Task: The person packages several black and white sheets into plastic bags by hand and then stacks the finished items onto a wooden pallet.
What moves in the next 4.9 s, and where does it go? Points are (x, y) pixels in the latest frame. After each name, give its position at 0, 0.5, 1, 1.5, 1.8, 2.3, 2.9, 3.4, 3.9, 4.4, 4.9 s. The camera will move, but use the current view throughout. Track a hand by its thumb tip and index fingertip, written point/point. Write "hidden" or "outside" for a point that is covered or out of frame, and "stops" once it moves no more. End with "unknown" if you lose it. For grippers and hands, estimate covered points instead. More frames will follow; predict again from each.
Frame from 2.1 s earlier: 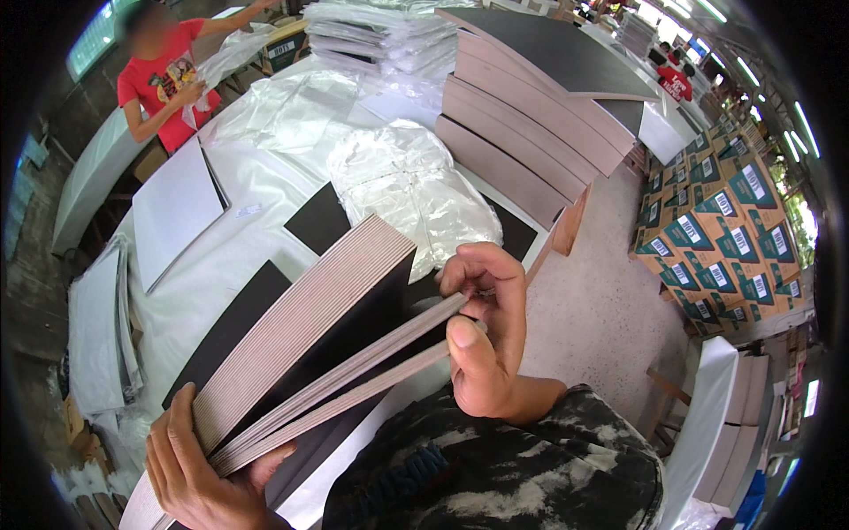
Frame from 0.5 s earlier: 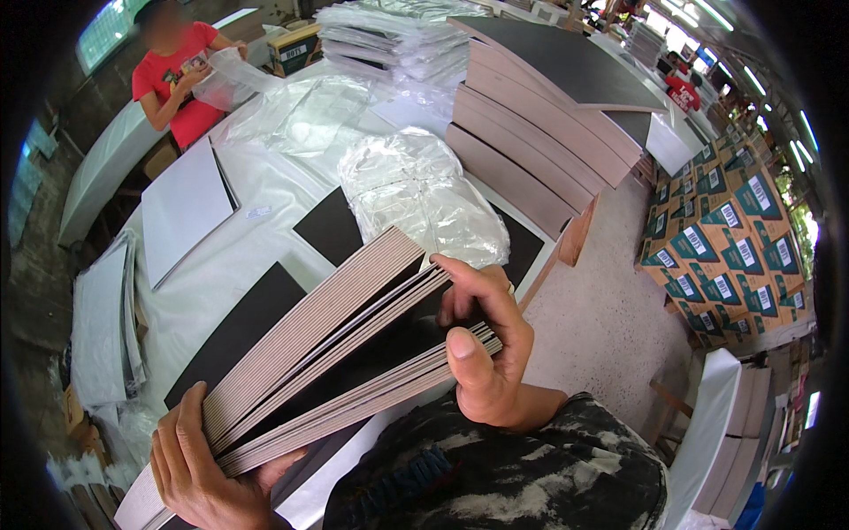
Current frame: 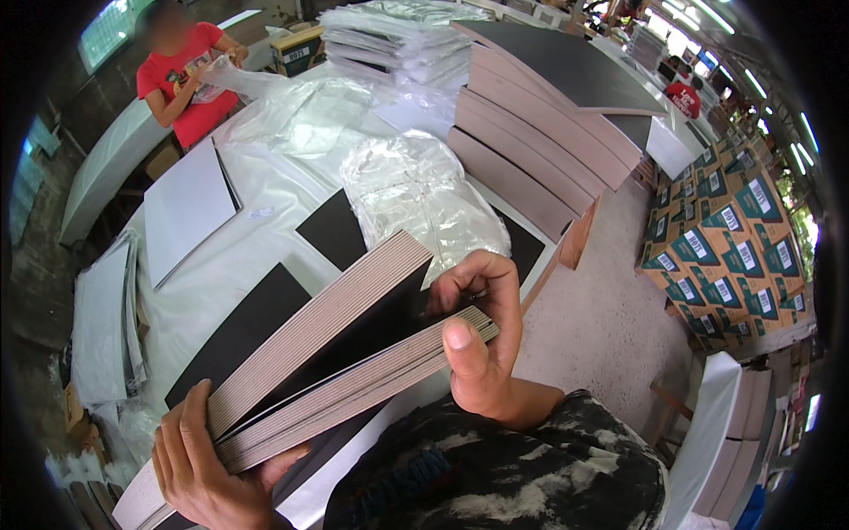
thick stack of black boards: (325, 391) (324, 390) (324, 389) (321, 386) (323, 386) (323, 386) (314, 377) (291, 389) (269, 470) (250, 437) (301, 352)
thin bunch of black boards: hidden hidden hidden hidden hidden hidden (305, 297) (267, 318) (181, 294) (452, 66) (654, 215)
left hand: (310, 447)/(201, 394) (312, 444)/(190, 393) (309, 447)/(202, 396) (304, 441)/(196, 396) (304, 444)/(200, 395) (305, 447)/(201, 397) (298, 442)/(185, 389) (290, 442)/(207, 408) (305, 413)/(219, 416) (214, 311)/(172, 295) (231, 244)/(220, 258)
right hand: (447, 326)/(455, 255) (432, 338)/(437, 246) (436, 340)/(441, 256) (426, 322)/(430, 240) (425, 332)/(428, 247) (428, 338)/(430, 252) (410, 322)/(417, 264) (477, 213)/(379, 194) (331, 160)/(321, 164) (713, 37)/(706, 44) unknown

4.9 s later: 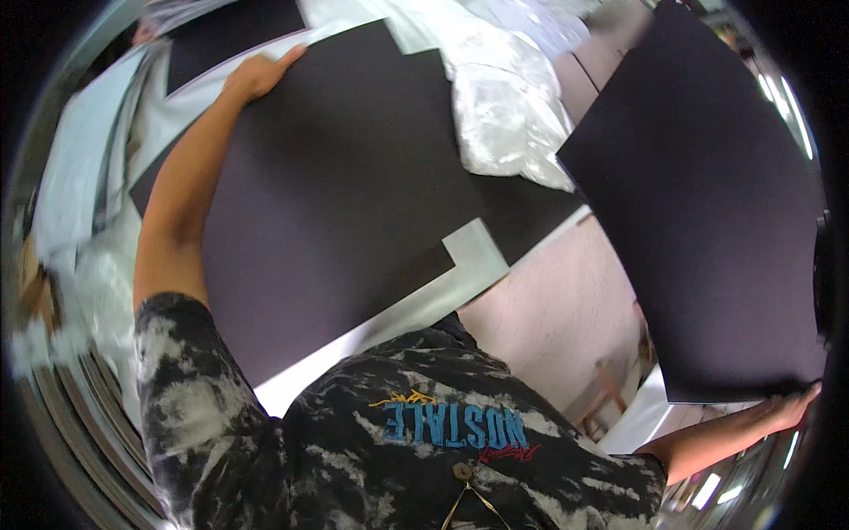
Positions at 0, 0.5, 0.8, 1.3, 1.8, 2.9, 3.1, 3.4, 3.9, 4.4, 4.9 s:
thick stack of black boards: (325, 199) (332, 205) (320, 209) (400, 312) stops
thin bunch of black boards: (703, 219) (646, 328) (640, 337) (659, 284) (753, 149) (715, 103) (711, 97) (695, 77) hidden hidden hidden
thick stack of black boards: (703, 92) (703, 92) (703, 92) (703, 92) hidden (681, 96) (678, 88) (681, 83) (624, 90) (536, 101) (322, 111)
left hand: (299, 50)/(265, 69) (304, 76)/(274, 96) (303, 77)/(275, 96) (493, 184)/(483, 138) (678, 46)/(655, 46) (686, 77)/(666, 76) (677, 64)/(660, 65) (674, 60)/(655, 58) (582, 34)/(573, 47) (439, 138)/(374, 105) (132, 452)/(78, 406)

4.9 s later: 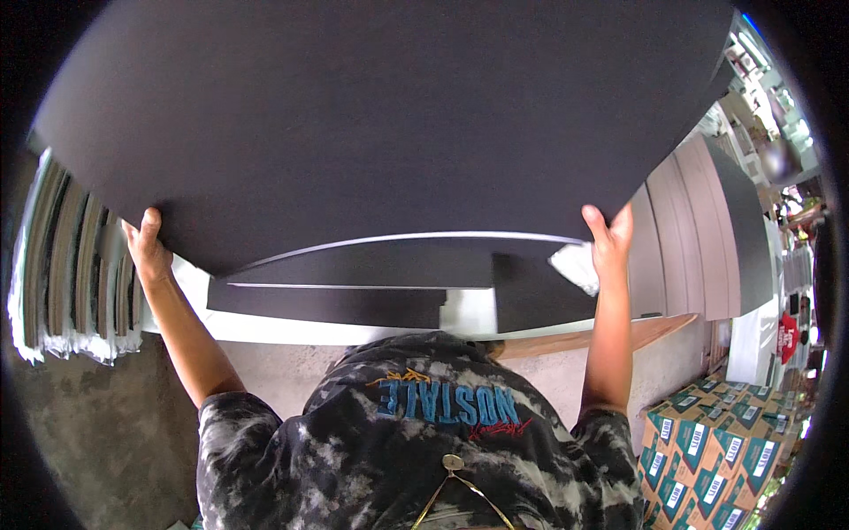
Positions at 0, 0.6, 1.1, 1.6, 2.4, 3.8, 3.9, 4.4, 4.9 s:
thick stack of black boards: (385, 126) (336, 162) (368, 159) (365, 157) (358, 181) (395, 168) (396, 168) (397, 165) (400, 161)
left hand: (155, 207)/(144, 178) (181, 247)/(173, 227) (113, 251)/(131, 206) (131, 215)/(125, 169) (114, 213)/(122, 162) (401, 179)/(354, 66) (400, 180)/(354, 66) (402, 188)/(356, 63) unknown
right hand: (591, 207)/(601, 181) (471, 215)/(487, 187) (519, 212)/(528, 154) (597, 178)/(570, 82) (579, 119)/(552, 99) (542, 225)/(599, 166) (539, 224)/(599, 167) (536, 222)/(593, 173) (529, 221)/(599, 171)

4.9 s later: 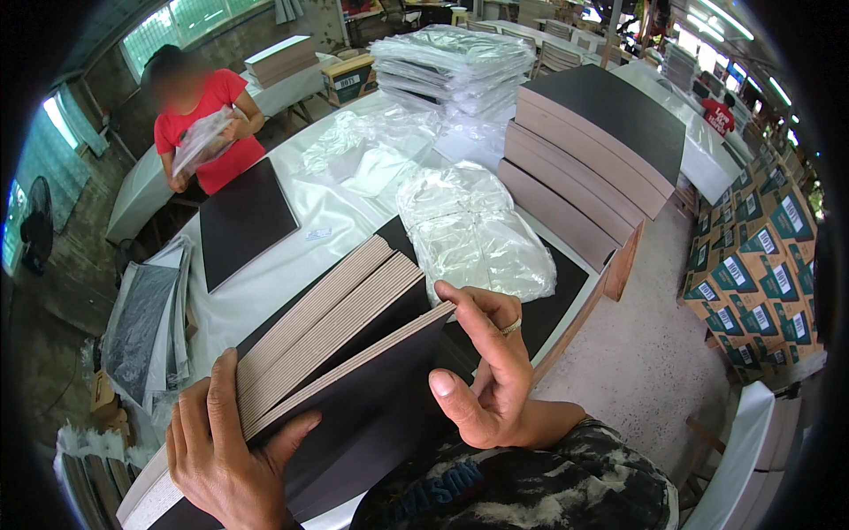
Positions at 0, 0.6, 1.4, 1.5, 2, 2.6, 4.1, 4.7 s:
thick stack of black boards: (316, 371) (316, 371) (296, 376) stops
right hand: (432, 376)/(452, 285) (423, 371)/(442, 281) (431, 366)/(443, 251) (435, 368)/(432, 260) (435, 381)/(441, 272) (435, 384)/(442, 274) (434, 382)/(439, 278) (422, 367)/(447, 297)

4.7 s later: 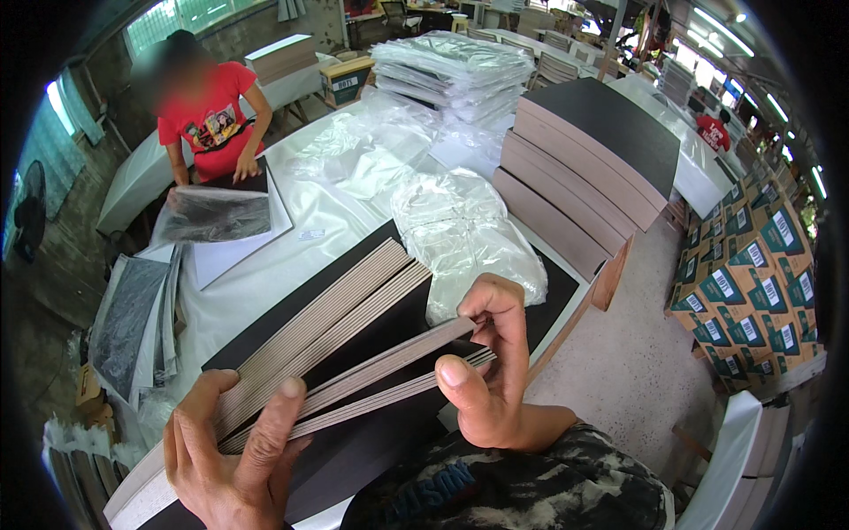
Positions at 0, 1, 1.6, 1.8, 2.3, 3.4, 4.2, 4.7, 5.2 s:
thick stack of black boards: (312, 371) (313, 371) (313, 371) (313, 372) (308, 375) (310, 385) (309, 375) (298, 381) (302, 378)
left hand: (304, 440)/(297, 384) (300, 433)/(293, 381) (308, 444)/(292, 377) (302, 434)/(295, 380) (300, 435)/(288, 379) (305, 443)/(290, 384) (295, 433)/(280, 368) (308, 433)/(272, 364) (314, 427)/(273, 366)
right hand: (436, 365)/(459, 297) (431, 365)/(440, 263) (433, 361)/(441, 264) (432, 357)/(440, 271) (424, 355)/(448, 258) (446, 368)/(439, 268) (421, 362)/(442, 283) (433, 353)/(434, 252) (431, 352)/(423, 257)

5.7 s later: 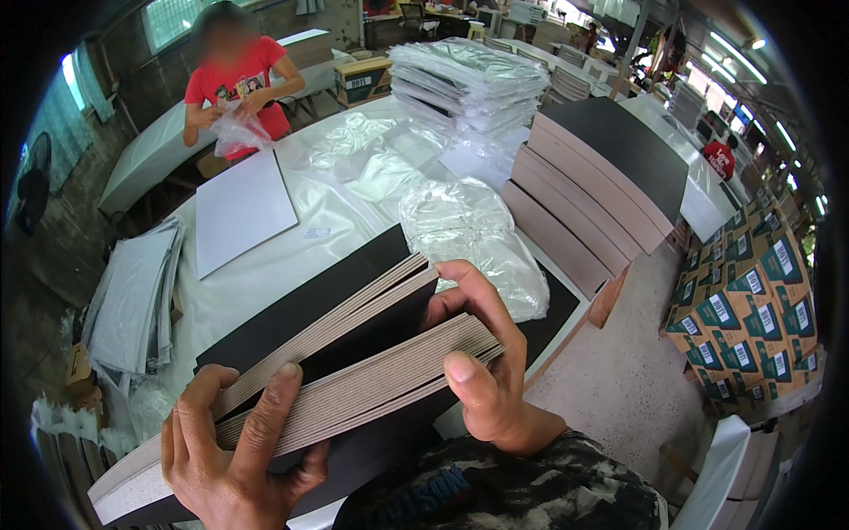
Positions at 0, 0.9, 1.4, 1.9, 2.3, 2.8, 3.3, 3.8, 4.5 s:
thick stack of black boards: (318, 384) (325, 420) (327, 446) (358, 439) (345, 423) (352, 415) (288, 427) (273, 445) (280, 407)
thin bunch of black boards: hidden (361, 298) (305, 320) (264, 255) (462, 69) (625, 141) (609, 164) stops
left hand: (324, 434)/(287, 371) (303, 443)/(278, 370) (328, 470)/(280, 392) (318, 444)/(239, 392) (315, 437)/(227, 377) (304, 435)/(216, 371) (287, 441)/(209, 378) (206, 516)/(199, 484) (185, 442)/(198, 445)
right hand: (447, 363)/(443, 268) (425, 341)/(449, 288) (409, 282)/(359, 263) (366, 248)/(353, 233) (743, 90)/(730, 83) (690, 177)/(684, 187) (457, 335)/(433, 296) (467, 327)/(453, 295) (355, 352)/(383, 358)

